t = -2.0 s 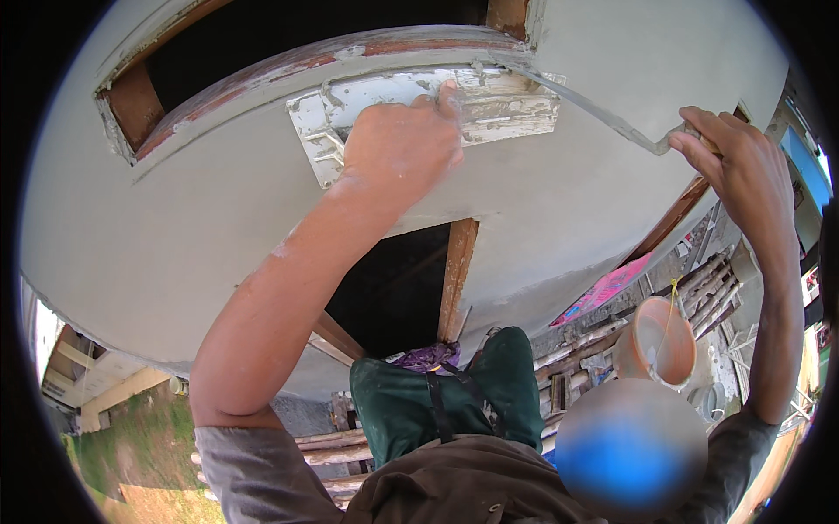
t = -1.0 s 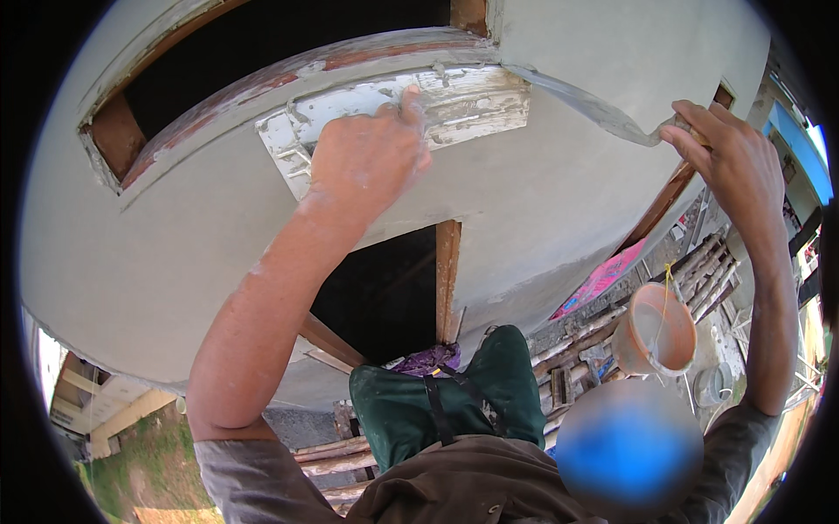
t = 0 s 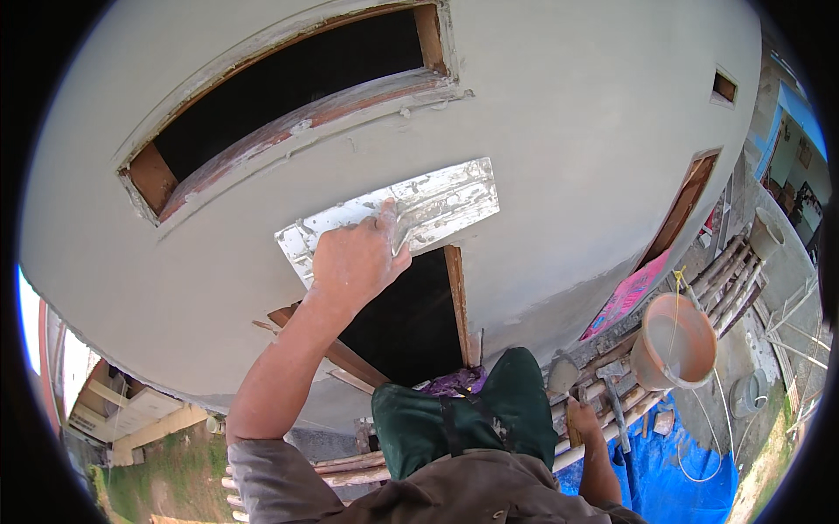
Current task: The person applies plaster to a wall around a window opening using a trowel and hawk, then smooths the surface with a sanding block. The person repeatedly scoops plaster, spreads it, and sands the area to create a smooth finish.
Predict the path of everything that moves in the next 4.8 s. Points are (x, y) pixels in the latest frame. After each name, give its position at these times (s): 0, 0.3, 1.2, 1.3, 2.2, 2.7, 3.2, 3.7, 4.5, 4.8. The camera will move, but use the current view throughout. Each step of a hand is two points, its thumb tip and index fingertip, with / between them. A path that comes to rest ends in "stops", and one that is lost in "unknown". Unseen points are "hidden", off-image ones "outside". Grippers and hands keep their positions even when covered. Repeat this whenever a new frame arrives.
white rectangular plastering float: (388, 217) (331, 352) (353, 487) (356, 490) stops
pointed steel trowel with wooden handle: (564, 377) (566, 401) (517, 173) (510, 168) (480, 175) (558, 129) (537, 121) (512, 117) (434, 118) (412, 118)
left hand: (401, 249)/(385, 202) (341, 387)/(317, 367) (356, 496)/(343, 497) (358, 497)/(346, 499) (360, 499)/(349, 499) (367, 499)/(353, 495) (365, 499)/(357, 502) (362, 502)/(355, 496) (374, 501)/(364, 500) (370, 499)/(362, 501)
right hand: (572, 397)/(566, 413) (578, 421)/(574, 437) (514, 250)/(515, 235) (508, 244)/(510, 228) (490, 262)/(494, 241) (612, 171)/(611, 139) (594, 151)/(588, 122) (574, 143)/(561, 112) (507, 130)/(480, 101) (486, 129)/(458, 99)

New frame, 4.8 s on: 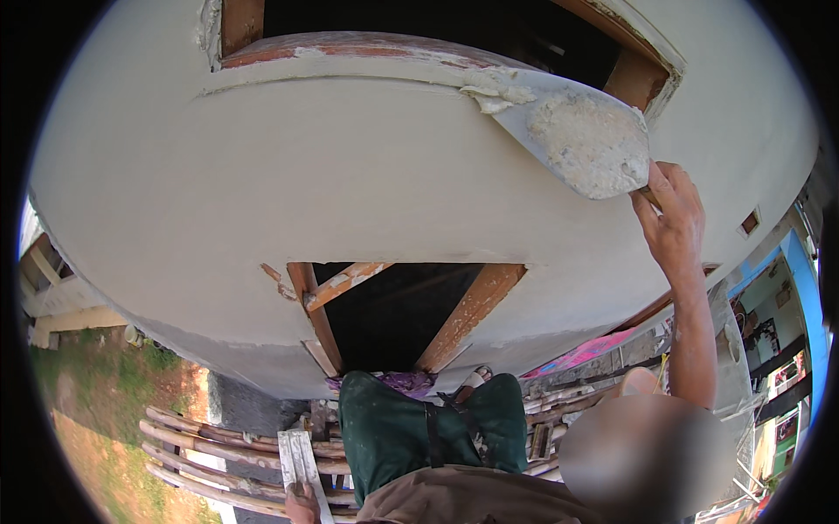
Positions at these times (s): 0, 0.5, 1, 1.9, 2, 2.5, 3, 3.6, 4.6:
white rectangular plastering float: (303, 477) (306, 482) (303, 482) (318, 478) (318, 476) (311, 464) (328, 477) stops
pointed steel trowel with wooden handle: (581, 139) (460, 78) (295, 436) (262, 394) (275, 380) (573, 262) (614, 224) (616, 238) (532, 371)
left hand: (307, 487)/(295, 486) (310, 484)/(297, 484) (316, 483)/(305, 486) (329, 489)/(320, 490) (326, 489)/(316, 490) (300, 467)/(281, 461) (338, 404)/(328, 398) (322, 411)/(318, 410) (410, 358)/(404, 342)
right hand: (637, 191)/(641, 157) (559, 152)/(554, 109) (306, 440)/(308, 422) (311, 407)/(312, 389) (342, 403)/(340, 379) (567, 342)/(565, 327) (589, 296)/(582, 282) (590, 306)/(588, 289) (534, 419)/(546, 407)

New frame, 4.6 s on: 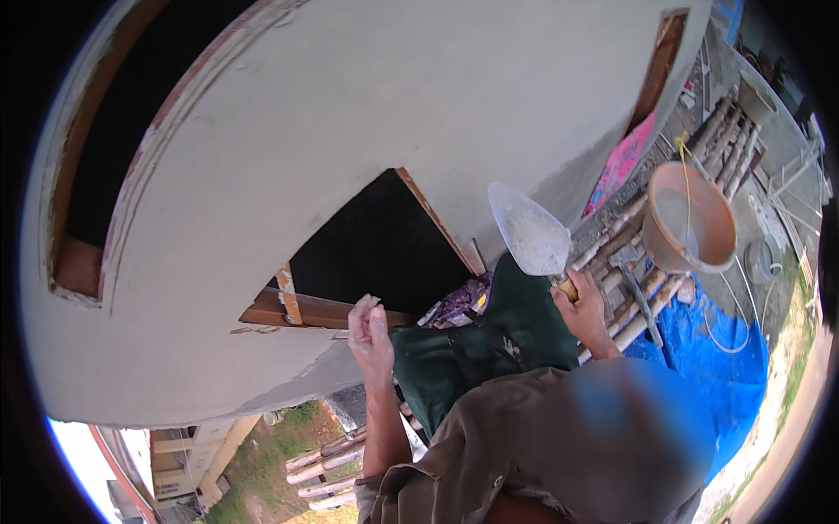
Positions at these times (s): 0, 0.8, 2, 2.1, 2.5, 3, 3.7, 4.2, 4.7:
pointed steel trowel with wooden handle: (534, 237) (625, 265) hidden hidden hidden hidden (627, 256) stops
yellow sponge sanding block: hidden (594, 303) (275, 48) (286, 90) (280, 31) (276, 57) outside (332, 18) (269, 84)
left hand: (378, 314)/(370, 301) (383, 346)/(381, 343) (371, 389)/(372, 388) (370, 408)/(375, 409) (377, 397)/(377, 396) (384, 408)/(387, 409) (385, 415)/(391, 416) (382, 419)/(387, 419) (383, 424)/(386, 423)
right hand: (557, 293)/(566, 272) (625, 313)/(639, 300) (309, 92)/(305, 54) (314, 125)/(307, 90) (297, 81)/(303, 43) (288, 114)/(293, 76) (343, 46)/(359, 19) (321, 47)/(346, 19) (268, 110)/(293, 83)

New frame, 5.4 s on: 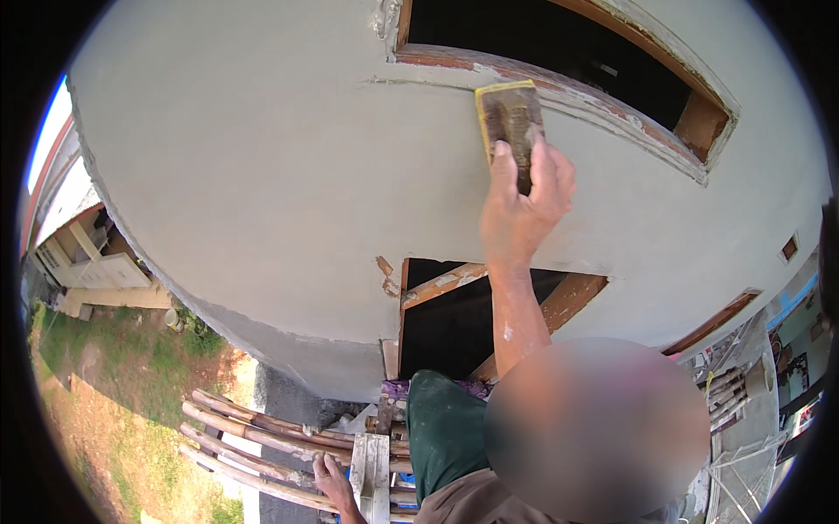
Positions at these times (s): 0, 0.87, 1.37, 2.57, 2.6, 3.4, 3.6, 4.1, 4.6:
yellow sponge sanding block: (510, 128) (361, 239) (311, 127) (633, 198) (655, 223) (672, 257) (472, 173) (697, 274) (685, 268)
left hand: (326, 455)/(327, 453) (346, 252)/(355, 269) (322, 114)/(299, 126) (625, 219)/(625, 204) (633, 238)/(638, 223) (648, 267)/(655, 255) (541, 172)/(509, 178) (672, 281)/(681, 267) (658, 277)/(663, 268)
right hand: (504, 155)/(532, 130) (369, 279)/(359, 245) (488, 428)/(488, 418) (532, 399)/(530, 394) (533, 398)/(531, 393) (549, 394)/(546, 389) (552, 400)/(549, 396) (558, 392)/(555, 387) (560, 383)/(555, 379)

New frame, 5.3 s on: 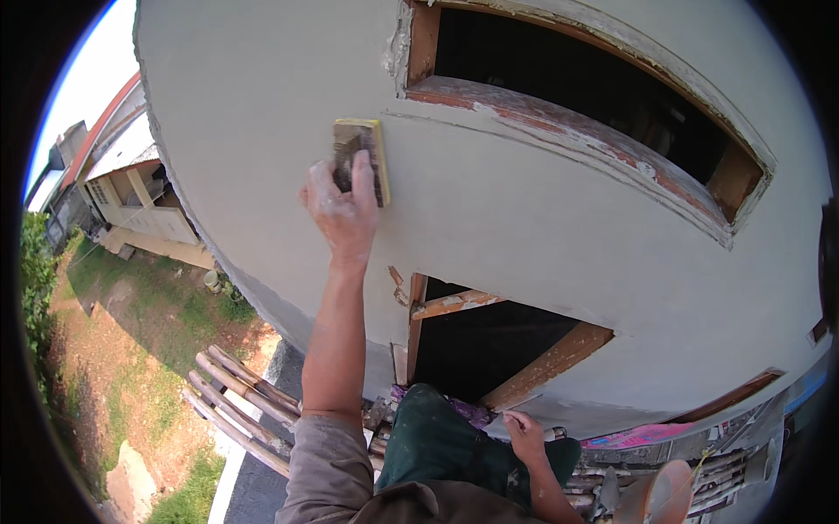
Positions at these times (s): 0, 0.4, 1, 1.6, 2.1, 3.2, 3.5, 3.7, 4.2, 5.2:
pointed steel trowel with wooden handle: (608, 495) (608, 495) (608, 495) (608, 495) (608, 495) (645, 487) (706, 344) (678, 276) (539, 188) (513, 172)
yellow sponge sanding block: (361, 161) (309, 171) (702, 406) (612, 504) outside outside hidden hidden hidden hidden
left hand: (356, 166)/(336, 171) (304, 159)/(304, 176) (681, 412)/(678, 399) (578, 505)/(571, 499) (542, 427)/(539, 427) (499, 385)/(496, 387) (489, 335)/(490, 333) (456, 303)/(459, 298) (418, 179)/(438, 158) (403, 151)/(428, 129)
right hand: (507, 420)/(506, 416) (490, 438)/(490, 432) (571, 461)/(565, 455) (570, 518)/(573, 514) outside (630, 492)/(643, 482) (693, 414)/(707, 388) (684, 373)/(698, 341) (575, 313)/(592, 259) (535, 296)/(557, 246)

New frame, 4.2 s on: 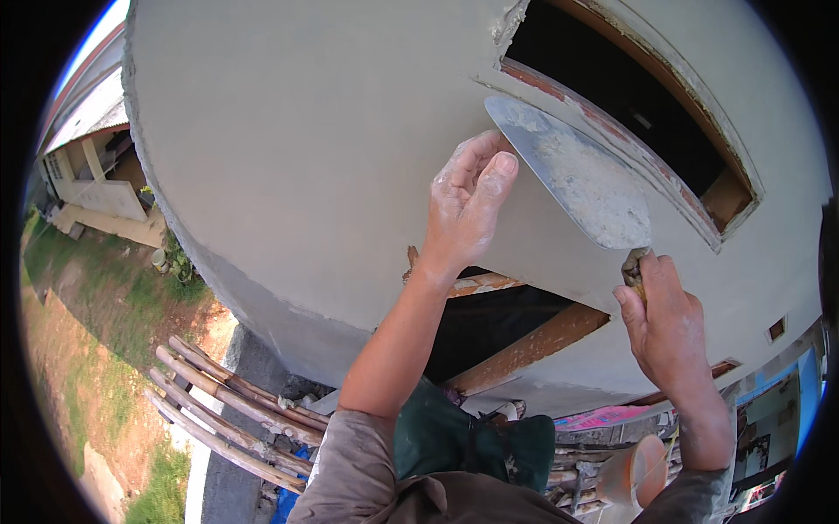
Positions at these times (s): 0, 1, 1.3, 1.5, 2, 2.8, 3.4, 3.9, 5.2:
pointed steel trowel with wooden handle: (586, 183) (567, 165) (567, 164) (583, 167) (629, 215) (603, 162) (562, 218) (628, 83) (580, 161)
left hand: (505, 157)/(508, 138) (494, 124)/(500, 107) (496, 124)/(500, 107) (518, 130)/(517, 112) (589, 194)/(591, 181) (547, 135)/(551, 153) (455, 148)/(465, 157) (582, 171)/(545, 81) (591, 226)/(523, 141)
right hand: (622, 298)/(640, 253) (595, 283)/(615, 239) (596, 281)/(615, 238) (609, 283)/(628, 242) (648, 299)/(663, 266) (654, 227)/(660, 190) (624, 272)/(627, 230) (668, 193)/(679, 209) (638, 252)/(656, 245)

